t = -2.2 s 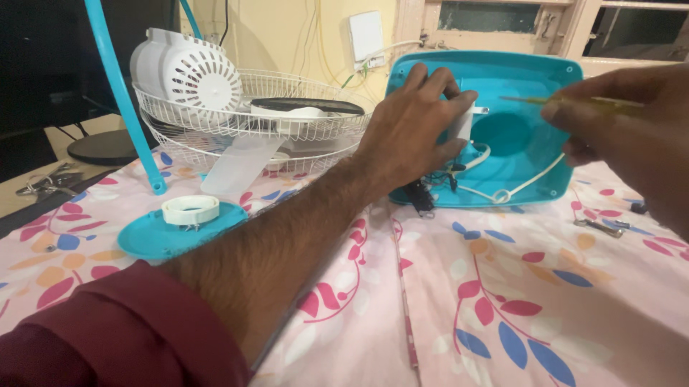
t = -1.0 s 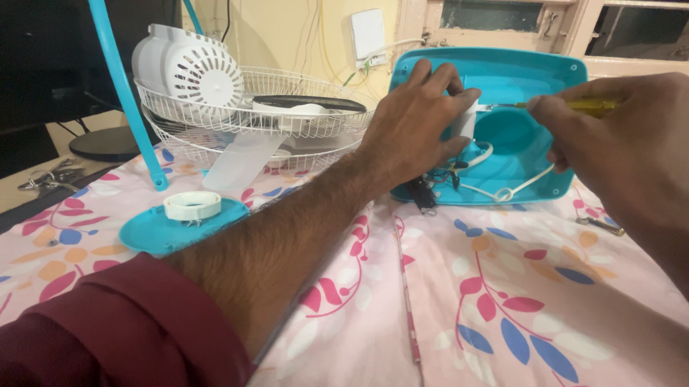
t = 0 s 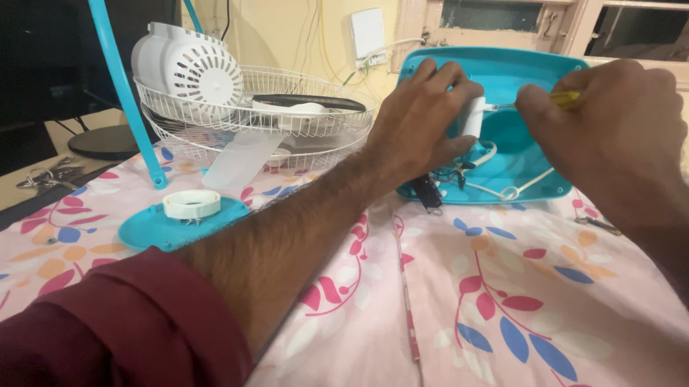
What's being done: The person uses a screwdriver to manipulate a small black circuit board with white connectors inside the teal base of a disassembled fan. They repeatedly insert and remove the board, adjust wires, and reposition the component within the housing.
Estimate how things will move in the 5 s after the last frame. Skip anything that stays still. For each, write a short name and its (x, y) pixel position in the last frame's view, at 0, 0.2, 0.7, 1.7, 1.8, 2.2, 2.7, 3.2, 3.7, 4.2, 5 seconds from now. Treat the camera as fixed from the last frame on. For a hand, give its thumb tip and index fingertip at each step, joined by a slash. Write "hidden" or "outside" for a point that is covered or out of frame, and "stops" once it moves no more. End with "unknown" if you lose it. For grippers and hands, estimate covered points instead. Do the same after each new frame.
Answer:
yellow-handled screwdriver: (550, 101) (554, 102) (527, 113) (564, 104) (564, 107) (558, 109) (557, 111) (559, 110) (554, 105) (553, 100) (560, 124)
left hand: (466, 147)/(478, 92) (464, 143)/(476, 89) (465, 141)/(471, 92) (459, 142)/(454, 72) (458, 145)/(444, 81) (439, 133)/(437, 74) (414, 112)/(435, 69) (418, 115)/(437, 75) (420, 113)/(439, 73) (411, 115)/(435, 64) (427, 93)/(412, 93)
right hand: (526, 94)/(564, 95) (530, 96)/(561, 95) (534, 100)/(545, 103) (551, 109)/(564, 100) (551, 109)/(554, 109) (543, 105)/(549, 111) (543, 108)/(551, 118) (542, 100)/(549, 118) (534, 113)/(554, 94) (524, 98)/(550, 107) (532, 121)/(545, 119)

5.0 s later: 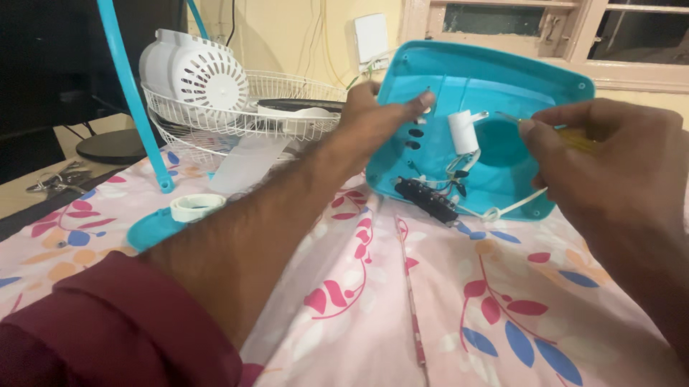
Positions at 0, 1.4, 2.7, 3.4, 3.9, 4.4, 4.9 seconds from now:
yellow-handled screwdriver: (558, 132) (523, 121) (533, 116) (516, 125) (534, 127) (531, 120) (539, 118)
left hand: (427, 101)/(412, 102) (441, 130)/(427, 107) (441, 134)/(424, 107) (439, 134)/(422, 107) (440, 133)/(419, 111) (441, 134)/(421, 107) (439, 133)/(416, 109)
right hand: (530, 130)/(543, 127) (509, 126)/(546, 144) (539, 95)/(556, 121) (522, 125)/(551, 146) (529, 136)/(557, 136) (531, 108)/(552, 145) (539, 129)/(561, 136)

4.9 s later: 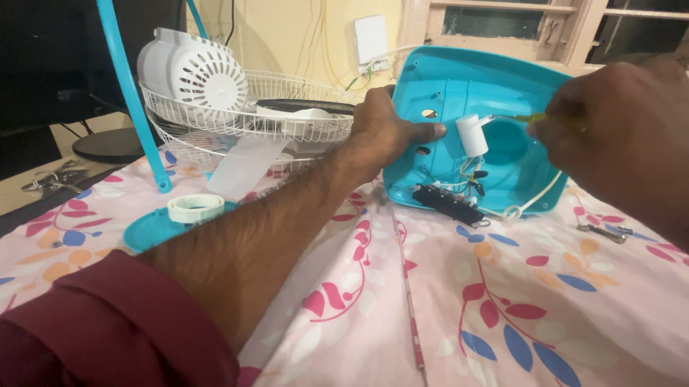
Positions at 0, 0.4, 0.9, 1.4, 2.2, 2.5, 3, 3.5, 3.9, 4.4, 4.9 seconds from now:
yellow-handled screwdriver: (541, 119) (531, 116) (539, 114) (540, 115) (521, 115) (521, 123) (514, 115) (517, 119) (509, 119) (525, 124) (522, 121)
right hand: (542, 131)/(563, 138) (539, 102)/(566, 129) (541, 116)/(557, 122) (525, 117)/(565, 115) (525, 104)/(563, 140) (521, 128)/(557, 155) (515, 101)/(534, 130) (519, 121)/(541, 129) (523, 122)/(536, 128) (527, 106)/(534, 141) (522, 123)/(537, 120)

